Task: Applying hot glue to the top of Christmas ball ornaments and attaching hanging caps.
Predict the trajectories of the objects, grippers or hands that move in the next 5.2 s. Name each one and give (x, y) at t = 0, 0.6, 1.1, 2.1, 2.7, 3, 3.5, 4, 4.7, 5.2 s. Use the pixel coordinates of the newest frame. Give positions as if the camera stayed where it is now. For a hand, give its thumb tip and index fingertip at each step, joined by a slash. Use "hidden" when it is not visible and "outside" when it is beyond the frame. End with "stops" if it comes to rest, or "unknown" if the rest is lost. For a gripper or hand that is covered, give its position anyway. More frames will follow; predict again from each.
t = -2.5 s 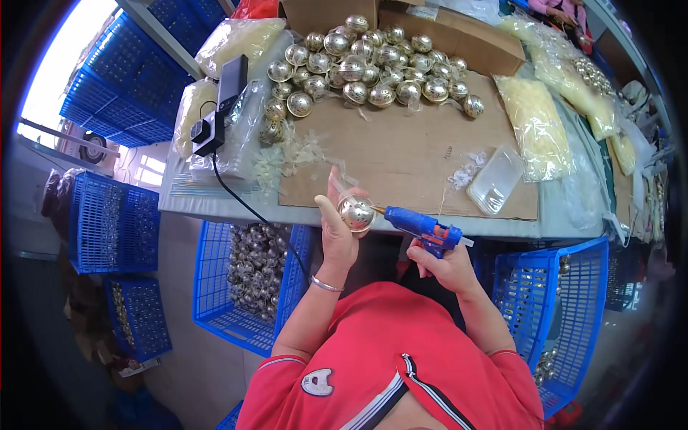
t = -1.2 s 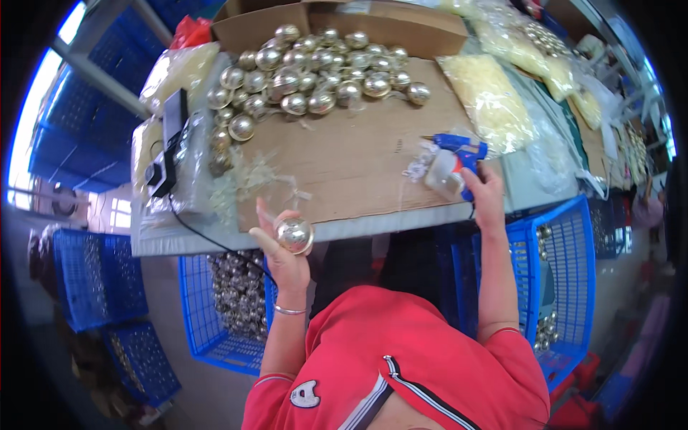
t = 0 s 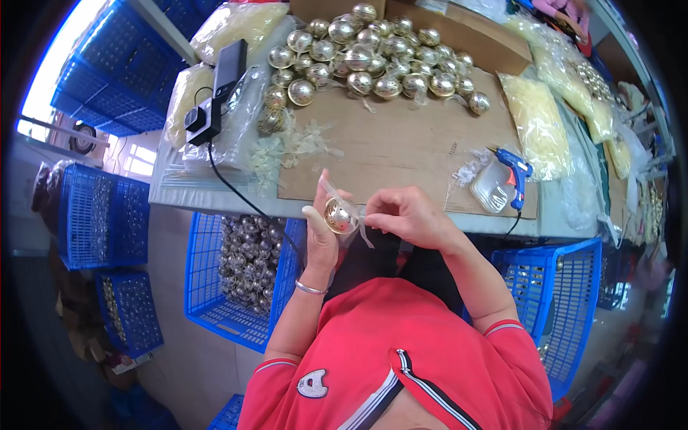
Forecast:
gold ball ornament: (341, 216) (357, 219) (363, 222) (203, 268) hidden hidden hidden hidden hidden hidden
gold ball ornament: (270, 119) (270, 119) (270, 119) (270, 119) (275, 116) (294, 110) (354, 176) (363, 210) (398, 241) (392, 235)
left hand: (303, 205)/(320, 173) (319, 208)/(343, 175) (362, 204)/(350, 176) (194, 259)/(184, 249) (279, 128)/(264, 112) (311, 115)/(293, 90) (347, 164)/(349, 148) (343, 192)/(354, 179) (399, 241)/(398, 223) (393, 238)/(394, 217)
right hand: (369, 221)/(370, 219) (378, 230)/(375, 227) (381, 220)/(387, 211) (412, 188)/(415, 186) (409, 189)/(413, 186) (412, 190)/(416, 187) (391, 203)/(390, 173) (423, 178)/(418, 175) (419, 203)/(418, 197) (423, 215)/(421, 211)

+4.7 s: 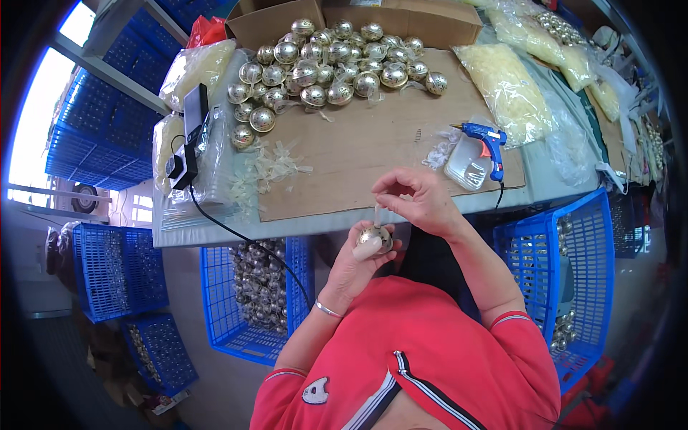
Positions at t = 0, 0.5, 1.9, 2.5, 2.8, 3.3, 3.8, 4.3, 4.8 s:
blue hot glue gun: (487, 140) (487, 140) (500, 146) (394, 222) (394, 223) (434, 178) (475, 136) stops
gold ball ornament: (375, 241) (369, 236) (334, 223) (332, 221) (335, 222) (324, 222) (304, 240) (291, 246) (323, 228)
sheer ribbon bow: hidden hidden hidden hidden hidden hidden (298, 170) (300, 169) (323, 228)
left hand: (376, 240)/(375, 223) (372, 238)/(369, 218) (296, 213)/(302, 185) (295, 212)/(303, 184) (296, 213)/(304, 185) (278, 217)/(287, 189) (267, 239)/(274, 212) (259, 243)/(268, 216) (282, 221)/(303, 189)
right hand: (381, 200)/(378, 194) (389, 211)/(386, 207) (488, 181)/(490, 167) (388, 243)/(388, 237) (390, 242)/(387, 235) (438, 200)/(434, 186) (427, 150)/(432, 147) (319, 168)/(322, 164) (349, 217)/(343, 212)

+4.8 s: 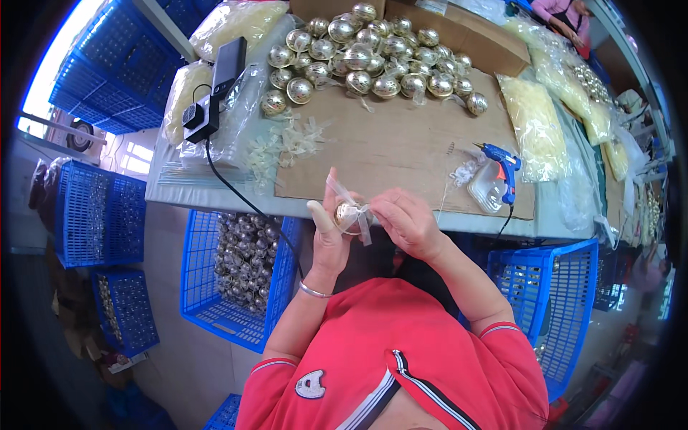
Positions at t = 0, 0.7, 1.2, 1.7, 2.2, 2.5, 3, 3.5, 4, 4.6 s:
gold ball ornament: (350, 217) (358, 226) (215, 258) hidden hidden hidden hidden hidden hidden hidden
gold ball ornament: (357, 57) (357, 57) (357, 57) (357, 57) (347, 61) (377, 146) (377, 203) (373, 218) (384, 233) (382, 231)
left hand: (307, 201)/(330, 173) (346, 205)/(334, 178) (187, 263)/(202, 255) (347, 63)/(327, 47) (363, 58)/(347, 42) (384, 143)/(379, 129) (398, 220)/(392, 191) (398, 234)/(387, 200) (370, 217)/(383, 217) (381, 234)/(384, 216)
right hand: (379, 213)/(377, 206) (382, 227)/(379, 216) (414, 204)/(414, 198) (411, 203)/(414, 198) (408, 208)/(411, 204) (410, 189)/(415, 167) (394, 189)/(391, 188) (413, 198)/(409, 202) (421, 197)/(418, 195) (421, 215)/(420, 198)

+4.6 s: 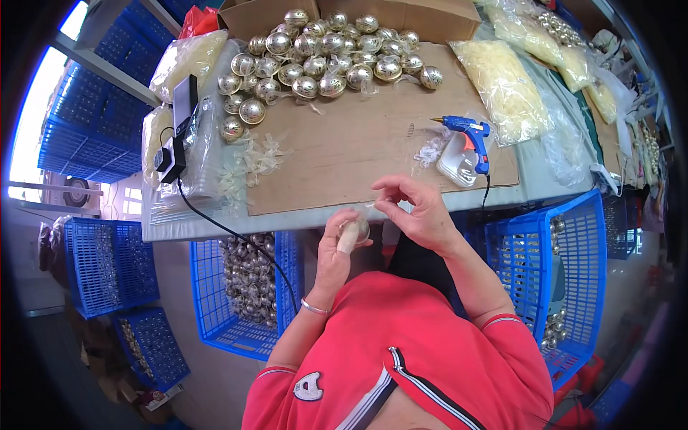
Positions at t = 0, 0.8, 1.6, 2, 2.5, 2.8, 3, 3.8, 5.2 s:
blue hot glue gun: (469, 132) (469, 132) (486, 125) (403, 180) (391, 207) (388, 211) (389, 212) (446, 160) (474, 134)
gold ball ornament: (355, 228) (360, 221) (321, 210) (328, 211) (325, 209) (330, 208) (331, 209) (313, 210) (282, 234)
left hand: (353, 231)/(352, 213) (367, 213)/(329, 183) (289, 199)/(283, 172) (288, 202)/(291, 174) (285, 201)/(289, 172) (292, 199)/(292, 171) (293, 199)/(293, 171) (270, 202)/(273, 176) (240, 234)/(248, 205)
right hand: (380, 206)/(375, 188) (384, 218)/(384, 204) (492, 161)/(499, 151) (415, 224)/(394, 203) (382, 229)/(383, 221) (380, 233)/(376, 217) (380, 233)/(377, 215) (445, 181)/(441, 169) (348, 147)/(353, 140)

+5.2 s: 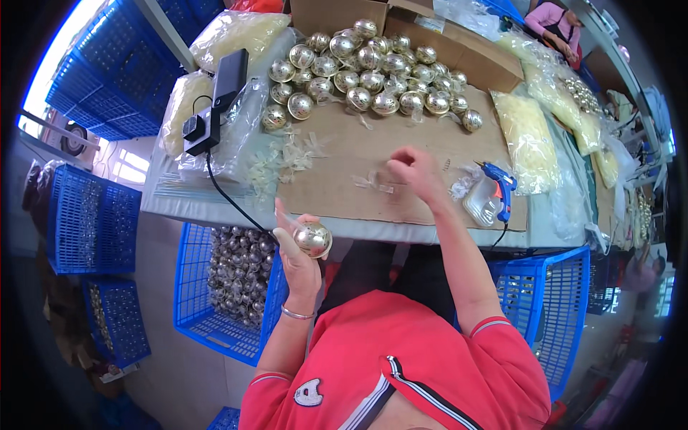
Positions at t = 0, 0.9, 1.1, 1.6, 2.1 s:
gold ball ornament: (312, 239) (360, 221) (366, 226) (369, 224) (267, 252)
sheer ribbon bow: (376, 182) (378, 227) (382, 231) (380, 225) hidden
left hand: (273, 231)/(279, 201) (321, 203)/(343, 176) (351, 210)/(349, 180) (360, 205)/(349, 177) (238, 235)/(241, 211)
right hand: (389, 167)/(393, 161) (376, 222)/(377, 223) (379, 222)/(382, 221) (384, 214)/(388, 214) (392, 220)/(393, 220)

